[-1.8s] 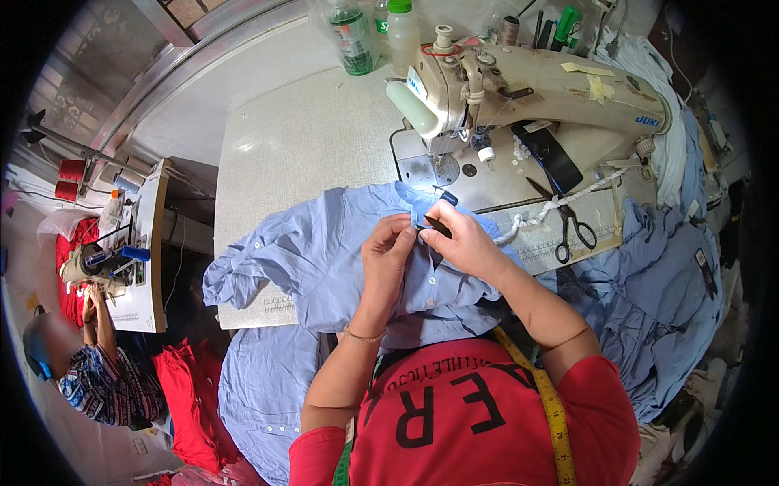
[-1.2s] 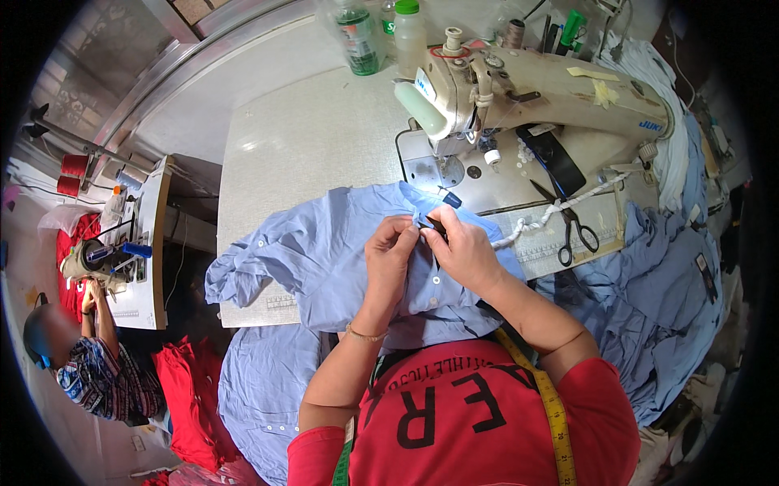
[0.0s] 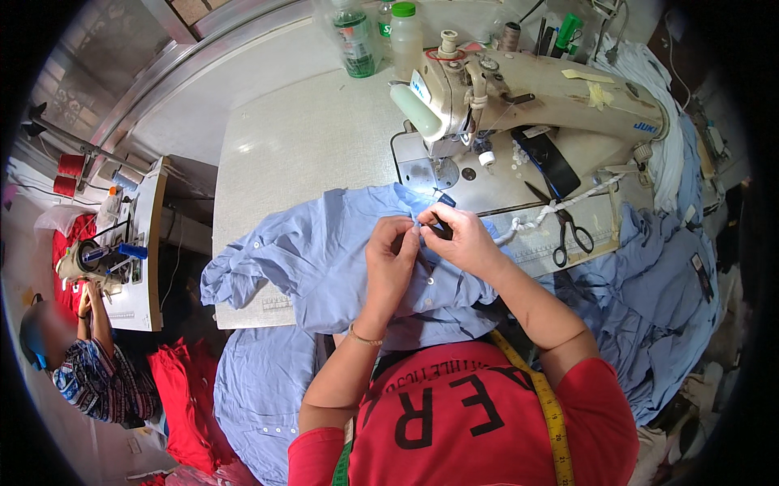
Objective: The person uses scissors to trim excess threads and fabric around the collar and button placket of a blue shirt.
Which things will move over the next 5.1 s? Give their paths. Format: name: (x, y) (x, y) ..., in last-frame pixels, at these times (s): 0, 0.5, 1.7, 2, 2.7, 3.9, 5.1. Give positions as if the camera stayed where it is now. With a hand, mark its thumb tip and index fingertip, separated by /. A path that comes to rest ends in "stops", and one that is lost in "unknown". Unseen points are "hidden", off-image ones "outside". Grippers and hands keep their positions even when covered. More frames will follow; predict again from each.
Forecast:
right hand: (422, 230)/(424, 223) (429, 224)/(424, 225) (437, 237)/(441, 225) (437, 237)/(442, 226) (435, 237)/(435, 226) (426, 234)/(431, 223) (432, 223)/(432, 212)

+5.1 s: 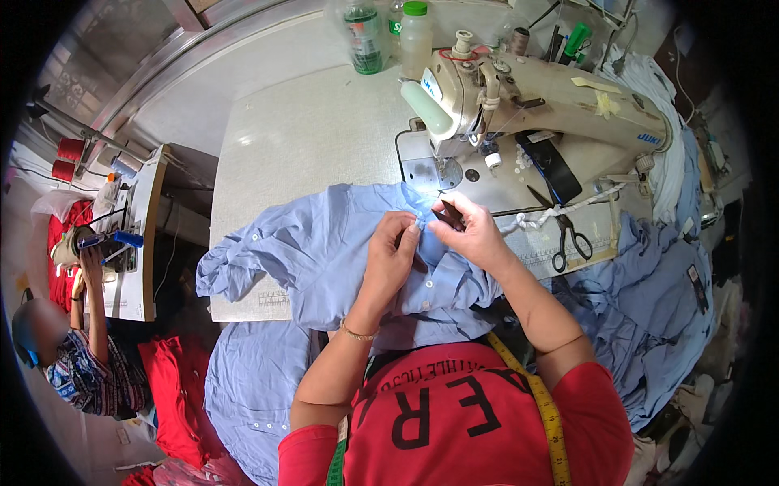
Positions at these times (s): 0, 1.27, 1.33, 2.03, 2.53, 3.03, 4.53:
small black thread snips: (450, 215) (502, 191) (484, 201) (448, 215) (446, 216) (447, 209) (456, 217)
white knotted cord: (547, 215) (574, 204) (557, 206) (545, 211) stops
left hand: (415, 227)/(415, 227) (415, 224)/(413, 225) (415, 224)/(413, 225) (422, 227)/(424, 212) (423, 229)/(419, 226) (419, 227)/(417, 224) (419, 221)/(424, 224)
right hand: (435, 222)/(435, 211) (487, 192)/(491, 183) (469, 206)/(471, 197) (431, 229)/(429, 220) (429, 229)/(428, 222) (429, 225)/(435, 221) (443, 222)/(441, 210)

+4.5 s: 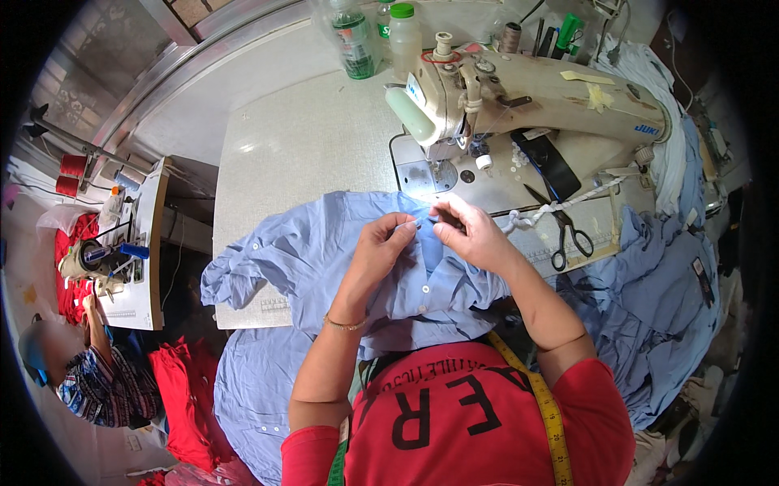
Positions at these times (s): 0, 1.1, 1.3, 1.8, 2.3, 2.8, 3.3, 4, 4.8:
small black thread snips: (450, 220) (439, 228) (438, 229) (436, 231) (434, 233) (446, 222) (441, 223) (439, 230) (437, 253)
left hand: (413, 226)/(419, 228) (409, 226)/(418, 226) (410, 226)/(418, 228) (408, 224)/(415, 232) (411, 225)/(416, 234) (410, 224)/(415, 229) (412, 229)/(415, 231) (417, 236)/(417, 230) (420, 241)/(421, 240)
right hand: (436, 226)/(435, 213) (428, 236)/(430, 222) (427, 236)/(429, 222) (426, 238)/(425, 223) (427, 238)/(427, 227) (430, 232)/(432, 218) (426, 231)/(432, 229) (431, 230)/(433, 224) (434, 237)/(426, 228)

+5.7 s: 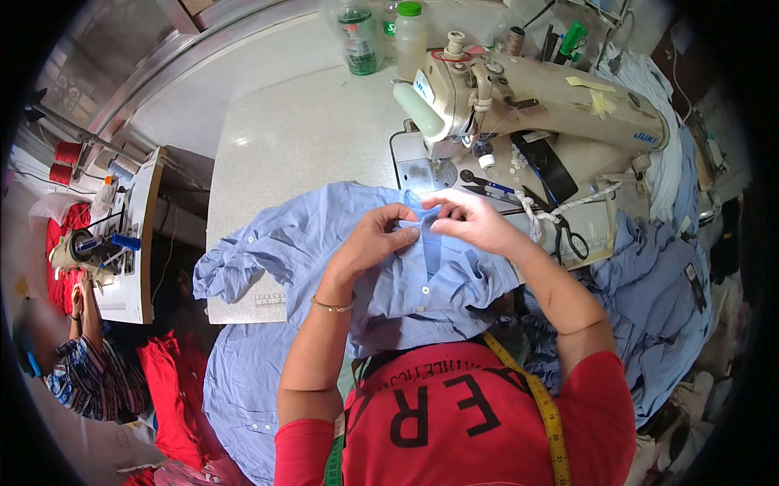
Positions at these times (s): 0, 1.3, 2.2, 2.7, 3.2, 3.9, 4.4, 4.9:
small black thread snips: (488, 186) (488, 186) (488, 186) (488, 186) (488, 186) (488, 186) (488, 186) (467, 195)
left hand: (416, 235)/(415, 227) (410, 230)/(415, 227) stops
right hand: (437, 224)/(432, 208) (432, 226)/(423, 205) (425, 233)/(426, 227) (426, 230)/(428, 224) (431, 229)/(432, 225) (422, 243)/(426, 236) (453, 210)/(446, 197) (479, 200)/(472, 188)

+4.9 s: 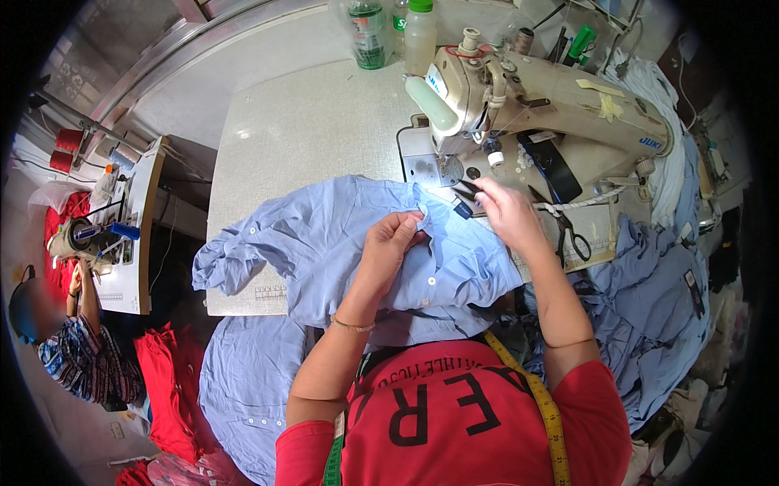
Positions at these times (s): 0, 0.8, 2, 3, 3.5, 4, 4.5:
small black thread snips: (472, 192) hidden (451, 227) (492, 179) stops
left hand: (412, 220)/(421, 220) (411, 219)/(421, 216) (412, 219)/(422, 220) (415, 221)/(422, 219) (415, 219)/(423, 219) (422, 220)/(424, 206) (434, 228)/(429, 222)

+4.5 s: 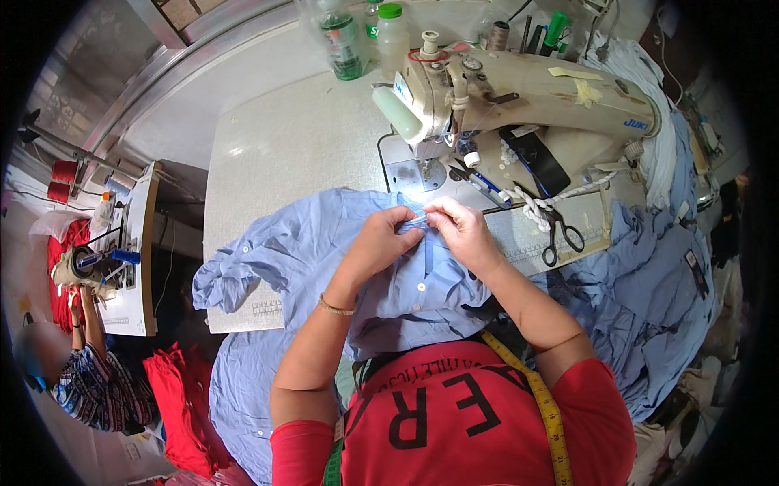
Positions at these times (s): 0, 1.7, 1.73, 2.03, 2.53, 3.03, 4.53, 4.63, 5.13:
light blue button shirt: (343, 260) (247, 202) (260, 204) (306, 222) (307, 224) (307, 223) (304, 226) stops
left hand: (421, 233)/(416, 227) (262, 54)/(253, 51) (294, 94)/(287, 90) (385, 171)/(381, 158) (402, 231)/(405, 214) (400, 229)/(409, 208) (404, 223)/(400, 198) (403, 223)/(398, 197) (398, 224)/(390, 200)
right hand: (432, 216)/(427, 210) (341, 180)/(333, 168) (364, 203)/(357, 193) (423, 242)/(417, 235) (452, 222)/(448, 218) (471, 199)/(470, 201) (543, 216)/(541, 204) (548, 216)/(546, 206) (555, 251)/(561, 225)

